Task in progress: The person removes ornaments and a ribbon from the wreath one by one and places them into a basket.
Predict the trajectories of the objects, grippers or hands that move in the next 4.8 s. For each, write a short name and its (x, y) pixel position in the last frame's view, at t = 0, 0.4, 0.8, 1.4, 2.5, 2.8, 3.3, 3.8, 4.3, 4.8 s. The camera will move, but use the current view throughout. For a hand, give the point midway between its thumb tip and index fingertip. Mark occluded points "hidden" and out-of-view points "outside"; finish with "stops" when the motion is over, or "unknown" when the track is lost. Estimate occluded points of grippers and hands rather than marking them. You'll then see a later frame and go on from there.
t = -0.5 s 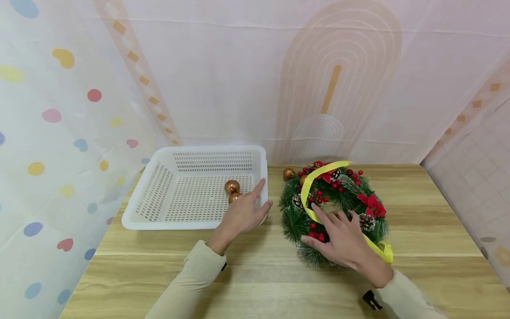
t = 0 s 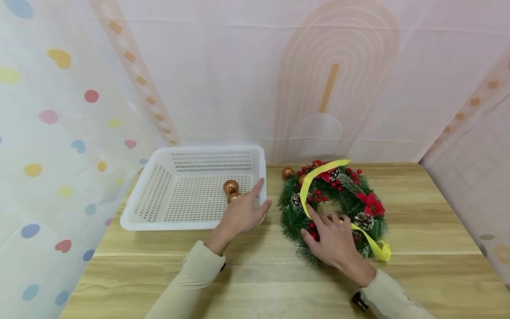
shiny copper ball ornament: (303, 180) (302, 181) (298, 187) (299, 187) (308, 185) (312, 184) (313, 180) (301, 177) (290, 177) (277, 171)
shiny copper ball ornament: (288, 174) (287, 173) (283, 177) (278, 182) stops
left hand: (255, 189) (258, 183) (282, 185) (293, 181) (306, 179) (310, 177) (309, 176) (298, 172) (287, 169) (275, 163)
right hand: (291, 217) (293, 221) (296, 227) (296, 227) (296, 228) (296, 228) (297, 227) (298, 225) stops

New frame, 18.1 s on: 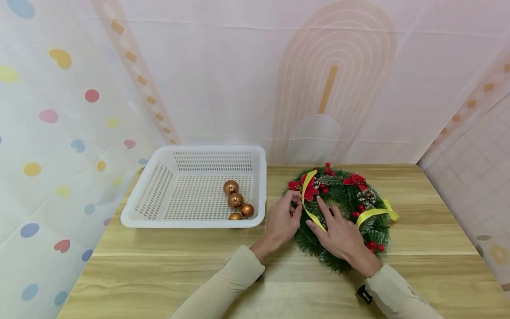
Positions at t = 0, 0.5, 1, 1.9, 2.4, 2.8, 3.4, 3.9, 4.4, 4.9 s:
shiny copper ball ornament: hidden hidden hidden hidden hidden hidden (225, 215) (193, 213) stops
left hand: (290, 201) (292, 201) (287, 197) (247, 184) (226, 179) (221, 179) (222, 180) (246, 183) (252, 186) (257, 189)

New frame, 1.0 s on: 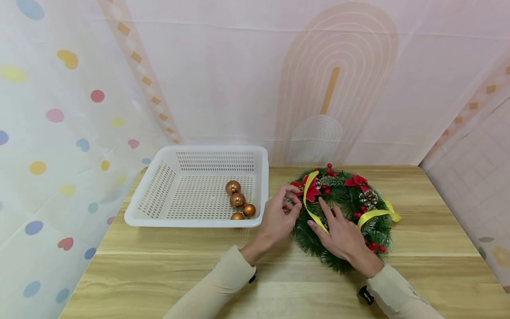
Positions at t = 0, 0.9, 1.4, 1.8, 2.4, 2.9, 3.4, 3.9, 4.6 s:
shiny copper ball ornament: hidden hidden hidden hidden (227, 215) (195, 213) stops
left hand: (289, 197) (249, 184) (229, 179) (223, 179) (225, 180) (248, 183) (254, 187) (259, 189) (260, 189)

